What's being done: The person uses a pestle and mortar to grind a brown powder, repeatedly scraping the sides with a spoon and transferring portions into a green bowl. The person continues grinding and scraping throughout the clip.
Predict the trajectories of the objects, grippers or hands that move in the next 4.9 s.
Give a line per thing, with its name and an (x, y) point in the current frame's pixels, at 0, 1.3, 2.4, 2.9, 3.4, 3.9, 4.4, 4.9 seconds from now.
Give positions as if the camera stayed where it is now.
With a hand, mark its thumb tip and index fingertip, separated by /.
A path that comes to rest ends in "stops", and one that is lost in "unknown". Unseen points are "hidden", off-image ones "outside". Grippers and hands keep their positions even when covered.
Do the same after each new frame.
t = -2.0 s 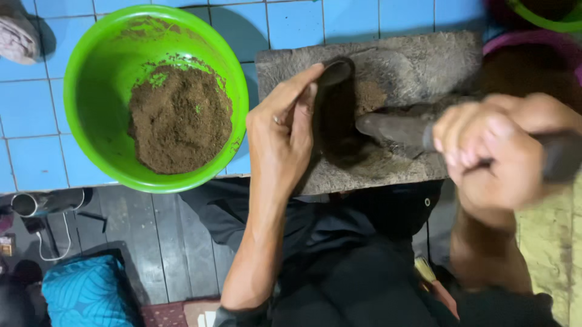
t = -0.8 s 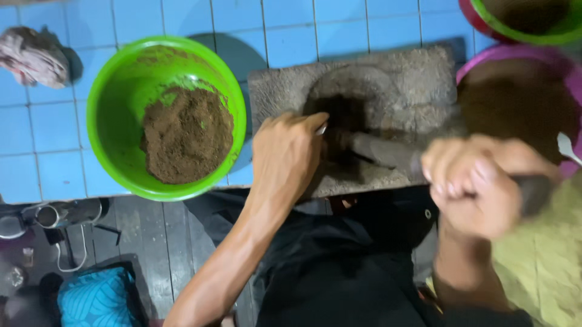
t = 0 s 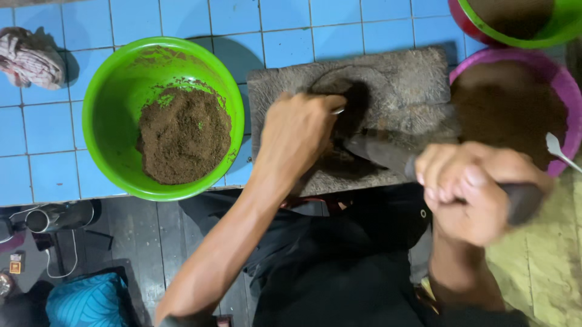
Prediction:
long dark pestle: (426, 170) (390, 114) (421, 106) (474, 157) (476, 168) (444, 153) (436, 149) (435, 147)
metal spoon: (336, 111) (298, 111) (301, 111) (343, 129) (324, 144) (312, 172) (313, 132) (342, 147)
left hand: (328, 114)/(339, 111) (300, 111)/(308, 96) (305, 108)/(313, 94) (346, 128)/(351, 111) (317, 130)/(343, 107) (326, 166)/(326, 148) (307, 132)/(317, 110) (338, 143)/(348, 138)
right hand: (468, 173)/(454, 201) (419, 86)/(415, 93) (442, 82)/(439, 102) outside/(542, 210) (565, 211)/(535, 216) (509, 168)/(481, 188) (506, 161)/(485, 176) (506, 156)/(480, 175)

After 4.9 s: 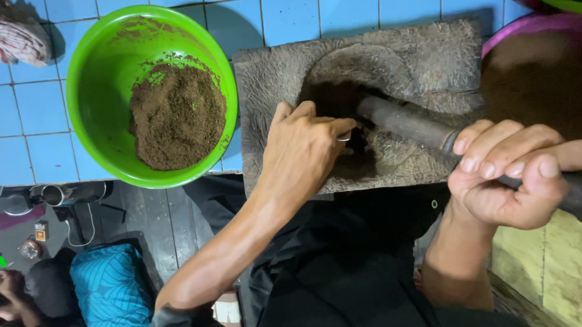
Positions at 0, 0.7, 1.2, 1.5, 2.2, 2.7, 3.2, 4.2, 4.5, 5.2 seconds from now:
long dark pestle: (455, 144) (472, 162) (481, 185) (480, 185) (477, 183) (476, 183) stops
metal spoon: (344, 138) (331, 104) (337, 131) (346, 131) (342, 139) (343, 90) (339, 130) (341, 133) (362, 127) (344, 117)
left hand: (340, 133)/(352, 128) (317, 109)/(337, 92) (341, 133)/(352, 125) (335, 130)/(348, 125) (335, 136)/(362, 130) (325, 88)/(345, 87) (340, 130)/(362, 121) (330, 132)/(353, 117) (334, 122)/(346, 129) (345, 118)/(353, 102)
right hand: (546, 162)/(508, 180) outside/(537, 204) (581, 255)/(544, 251) outside/(535, 248) (578, 258)/(535, 247) (577, 260)/(523, 245) (576, 264)/(532, 246) (571, 262)/(526, 247) stops

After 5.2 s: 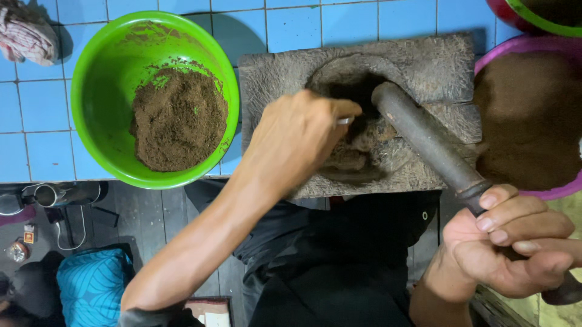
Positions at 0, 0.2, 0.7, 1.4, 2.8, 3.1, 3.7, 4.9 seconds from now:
long dark pestle: (469, 189) (470, 188) (471, 188) (473, 188) (472, 186) (470, 187) (432, 148) (446, 149)
metal spoon: (346, 120) (358, 142) (332, 146) (352, 144) (337, 173) (327, 131) (308, 117) (305, 125)
left hand: (346, 121)/(354, 106) (333, 131)/(364, 128) (311, 145)/(315, 151) (332, 143)/(343, 148) (354, 156)/(358, 151) (315, 96)/(323, 121) (315, 111)/(324, 94) (321, 119)/(334, 109)
right hand: (565, 262)/(524, 251) (565, 264)/(523, 250) (565, 262)/(522, 252) (572, 262)/(524, 251) (567, 257)/(526, 248) (568, 260)/(527, 250) (515, 122)/(521, 128) (425, 106)/(433, 156)

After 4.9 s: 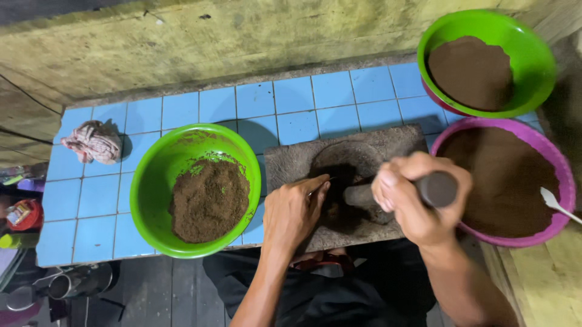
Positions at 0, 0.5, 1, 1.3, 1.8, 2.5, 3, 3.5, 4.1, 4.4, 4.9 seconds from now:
long dark pestle: (397, 193) (402, 192) (397, 183) (398, 187) (382, 202) (397, 191) (396, 199) (387, 218) (468, 250) (461, 249) (463, 249)
metal spoon: (313, 192) (312, 189) (311, 188) (306, 182) (308, 181) (305, 182) (308, 181) (311, 187) (345, 183) (341, 191) (339, 216)
left hand: (324, 187)/(332, 179) (325, 183)/(331, 178) (320, 181)/(324, 170) (315, 174)/(319, 162) (316, 176)/(319, 166) (312, 176)/(317, 165) (313, 177)/(318, 167) (316, 179)/(319, 168) (336, 180)/(351, 179) (352, 192)/(352, 183) (349, 216)/(353, 205)
right hand: (379, 170)/(391, 198) (380, 177)/(396, 207) (401, 162)/(404, 195) (411, 200)/(418, 208) (398, 225)/(412, 217) (411, 221)/(426, 210) (419, 227)/(420, 200) (410, 217)/(423, 224) (551, 295)/(534, 323) (521, 288)/(523, 317) outside/(540, 313)

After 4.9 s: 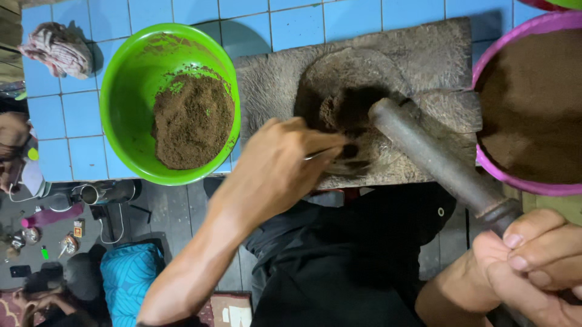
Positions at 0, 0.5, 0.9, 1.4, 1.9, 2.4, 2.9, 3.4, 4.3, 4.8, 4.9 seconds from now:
long dark pestle: (482, 200) (483, 199) (485, 199) (485, 198) (486, 199) (483, 197) (484, 197) (381, 108) (355, 77) (207, 128) (205, 157)
metal spoon: (324, 153) (296, 106) (317, 141) (322, 130) (330, 135) (340, 141) (325, 131) (322, 135) (366, 196) (401, 110) (379, 106)
left hand: (335, 154)/(345, 138) (298, 94)/(295, 114) (309, 140)/(310, 158) (327, 122)/(318, 138) (310, 128)/(333, 125) (335, 144)/(330, 144) (318, 128)/(315, 137) (340, 152)/(320, 127) (384, 93)/(373, 84) (244, 81)/(222, 119) (232, 129)/(234, 146)
right hand: outside/(562, 286) outside/(553, 285) (574, 325)/(544, 282) (573, 324)/(548, 287) outside/(545, 284) outside/(539, 281) outside/(547, 288) (383, 72)/(386, 88) (348, 202)/(345, 170) (406, 124)/(396, 103) (376, 115)/(371, 98)

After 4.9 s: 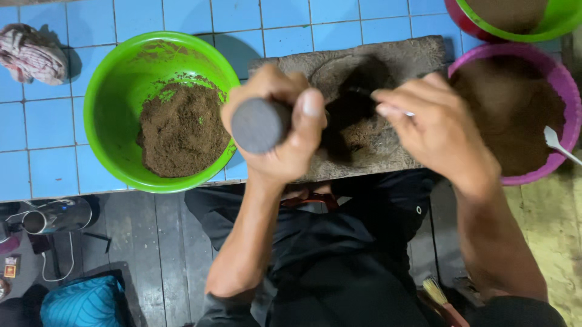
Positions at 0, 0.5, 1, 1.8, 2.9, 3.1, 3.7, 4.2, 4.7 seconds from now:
long dark pestle: (277, 123) (303, 157) (317, 148) (356, 128) (322, 136) (301, 130) (289, 148) (342, 117) (355, 102)
metal spoon: (384, 102) (374, 106) (380, 123) (394, 89) (376, 94) (377, 113) (383, 94) (408, 95) (415, 89)
left hand: (315, 92)/(297, 116) (345, 139)/(318, 160) (355, 136)/(328, 155) (395, 119)/(359, 142) (352, 125)/(327, 151) (319, 115)/(304, 144) (329, 129)/(307, 158) (375, 96)/(350, 123) (389, 79)/(359, 117)
right hand: (381, 109)/(376, 95) (382, 114)/(370, 103) (379, 126)/(374, 121) (398, 88)/(396, 97) (385, 99)/(370, 92) (384, 120)/(375, 114) (397, 96)/(386, 96) (429, 88)/(415, 92) (438, 84)/(424, 90)

